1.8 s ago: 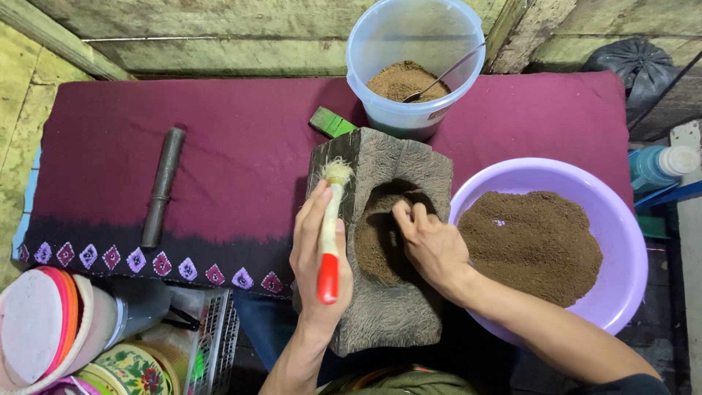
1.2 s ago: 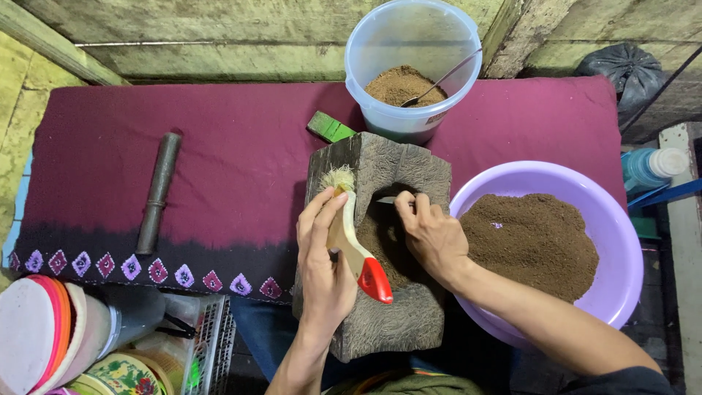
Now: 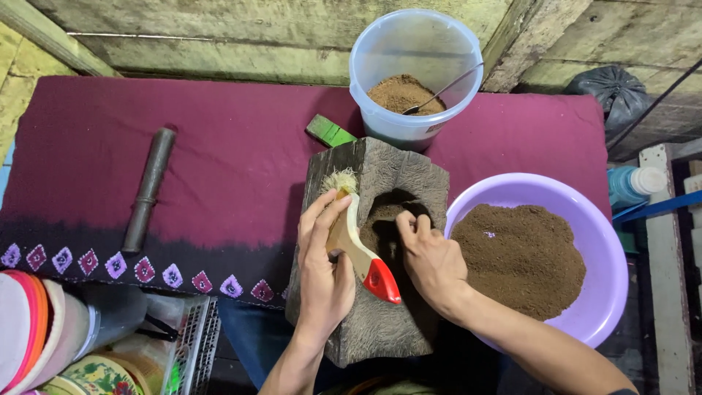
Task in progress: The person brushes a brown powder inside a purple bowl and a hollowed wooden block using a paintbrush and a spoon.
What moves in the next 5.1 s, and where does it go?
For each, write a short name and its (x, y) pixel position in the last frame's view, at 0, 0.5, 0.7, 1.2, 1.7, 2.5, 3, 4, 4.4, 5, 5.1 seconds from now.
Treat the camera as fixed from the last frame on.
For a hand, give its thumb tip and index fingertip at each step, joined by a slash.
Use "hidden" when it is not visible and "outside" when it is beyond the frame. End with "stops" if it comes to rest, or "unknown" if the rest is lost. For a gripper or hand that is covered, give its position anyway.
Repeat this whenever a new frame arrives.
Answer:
metal spoon: (392, 223) (392, 212) (393, 208) (393, 209) (389, 209) (383, 209) hidden hidden (384, 209) hidden hidden
left hand: (338, 258)/(348, 201) (338, 260)/(349, 202) (341, 252)/(350, 200) (342, 250)/(350, 200) (342, 253)/(350, 200) (343, 248)/(351, 201) (351, 238)/(342, 197) stops
right hand: (422, 237)/(412, 223) (425, 231)/(414, 214) (421, 228)/(408, 210) (422, 229)/(410, 208) (424, 249)/(409, 227) (405, 225)/(397, 207) (395, 225)/(386, 209) (406, 253)/(394, 241) (412, 223)/(404, 209) (414, 260)/(408, 252) (415, 251)/(404, 239)

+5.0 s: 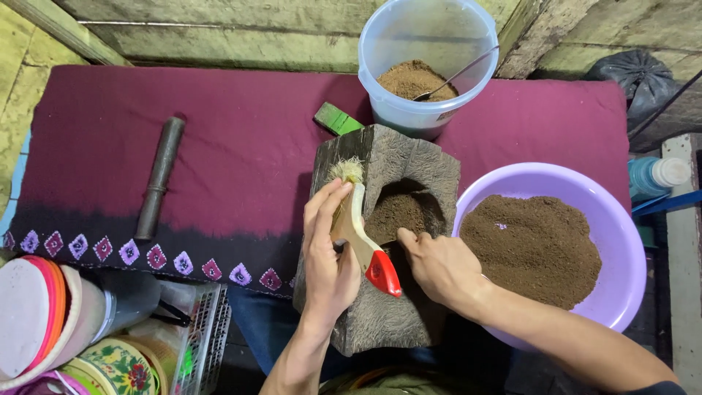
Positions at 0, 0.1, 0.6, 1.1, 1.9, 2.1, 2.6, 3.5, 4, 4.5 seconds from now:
left hand: (353, 221)/(348, 184) (351, 225)/(348, 185) (344, 231)/(348, 186) (339, 252)/(346, 185) (339, 256)/(348, 190) (339, 255)/(347, 187) (340, 253)/(348, 186) (338, 249)/(343, 187) (341, 256)/(347, 189) (340, 248)/(346, 187)
right hand: (420, 252)/(414, 244) (421, 242)/(410, 230) (422, 256)/(414, 245) (415, 220)/(410, 208) (417, 208)/(412, 194) (419, 226)/(412, 209) (424, 265)/(411, 251) (421, 243)/(411, 227) (435, 222)/(426, 207) (427, 235)/(422, 219)

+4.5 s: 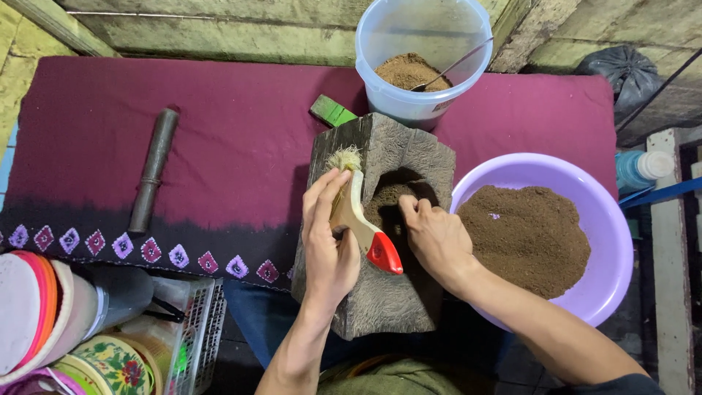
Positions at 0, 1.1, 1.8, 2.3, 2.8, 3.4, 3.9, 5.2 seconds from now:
right hand: (423, 223)/(418, 208) (430, 225)/(417, 210) (435, 217)/(422, 202) (419, 223)/(412, 210) (419, 212)/(412, 202) (427, 202)/(421, 191) (431, 194)/(428, 183) (428, 203)/(418, 190)

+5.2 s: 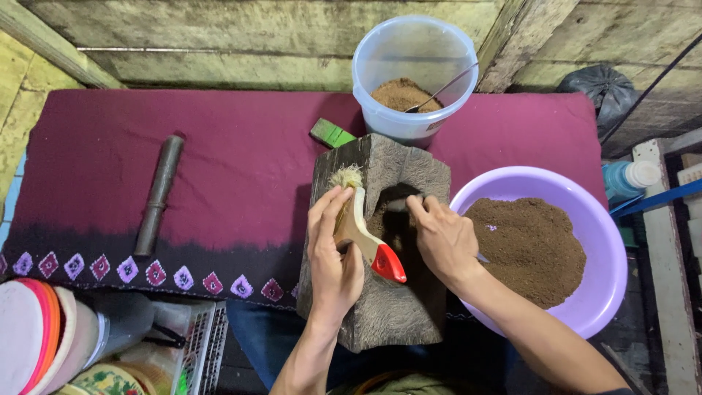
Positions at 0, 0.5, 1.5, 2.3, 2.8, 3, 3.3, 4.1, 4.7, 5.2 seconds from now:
paintbrush with red-tipped handle: (359, 225) (359, 225) (380, 235) (385, 237) (389, 242) (398, 245) (382, 249) (371, 242) (368, 243) (365, 242)
metal spoon: (401, 206) (406, 198) (414, 241) (429, 242) (431, 247) (434, 250) (431, 247) (416, 246) (410, 242) hidden
left hand: (344, 252)/(350, 187) (345, 248)/(351, 185) (386, 267)/(365, 196) (490, 309)/(460, 297) (377, 355)/(366, 325) (397, 273)/(375, 213) (406, 276)/(367, 212) (371, 258)/(358, 198) (366, 256)/(361, 204) (367, 257)/(364, 210)
right hand: (428, 216)/(418, 204) (434, 218)/(421, 204) (395, 304)/(404, 217) (425, 265)/(419, 237) (431, 271)/(423, 242) (430, 272)/(425, 239) (422, 283)/(424, 242) (433, 247)/(420, 229) (437, 248)/(421, 228) (435, 232)/(425, 218)

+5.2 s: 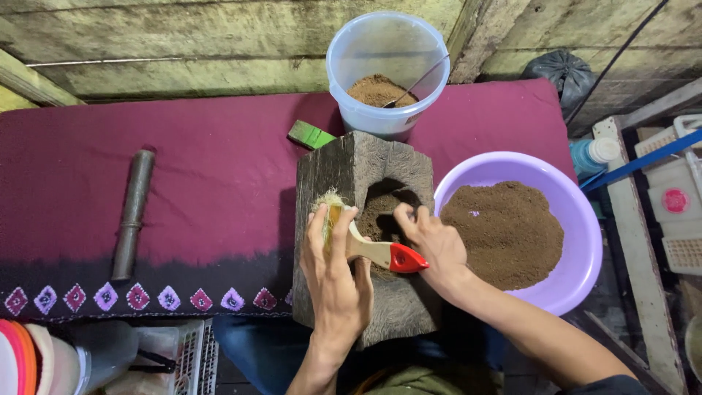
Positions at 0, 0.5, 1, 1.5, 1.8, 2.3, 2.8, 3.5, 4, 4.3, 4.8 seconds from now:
paintbrush with red-tipped handle: (358, 244) (359, 243) (360, 239) (361, 237) (362, 238) (361, 238) (361, 240) (350, 235) (350, 233) (337, 227) (331, 228)
hollowed wooden block (mortar): (367, 236) (367, 235) (375, 232) (382, 235) (385, 234) (384, 234) (382, 235) (383, 234) (381, 235) (379, 235) (376, 233)
metal spoon: hidden hidden hidden hidden hidden hidden hidden (371, 215) (368, 205) (365, 199) (354, 201)
left hand: (360, 258)/(354, 211) (355, 255)/(361, 215) (366, 239)/(365, 211) (366, 241)/(366, 210) (363, 255)/(367, 210) (361, 265)/(367, 213) (360, 252)/(364, 212) (355, 249)/(353, 210) (353, 245)/(352, 209) (344, 235)/(341, 207) (340, 237)/(335, 205)
right hand: (422, 226)/(411, 213) (407, 208)/(394, 190) (400, 230)/(382, 210) (402, 245)/(388, 234) (383, 219)/(371, 206) (395, 228)/(378, 213) (400, 226)/(384, 214) (405, 224)/(385, 209) (396, 233)/(384, 220) (394, 201)/(379, 190) (384, 204)/(368, 190)

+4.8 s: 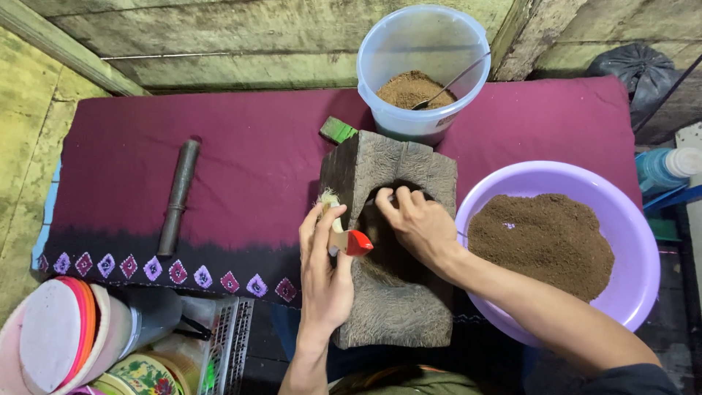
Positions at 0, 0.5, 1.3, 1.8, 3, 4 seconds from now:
right hand: (404, 208)/(388, 193) (403, 219)/(382, 200) (402, 213)/(386, 201) (400, 221)/(379, 207) (400, 231)/(383, 220) (392, 218)/(381, 225)

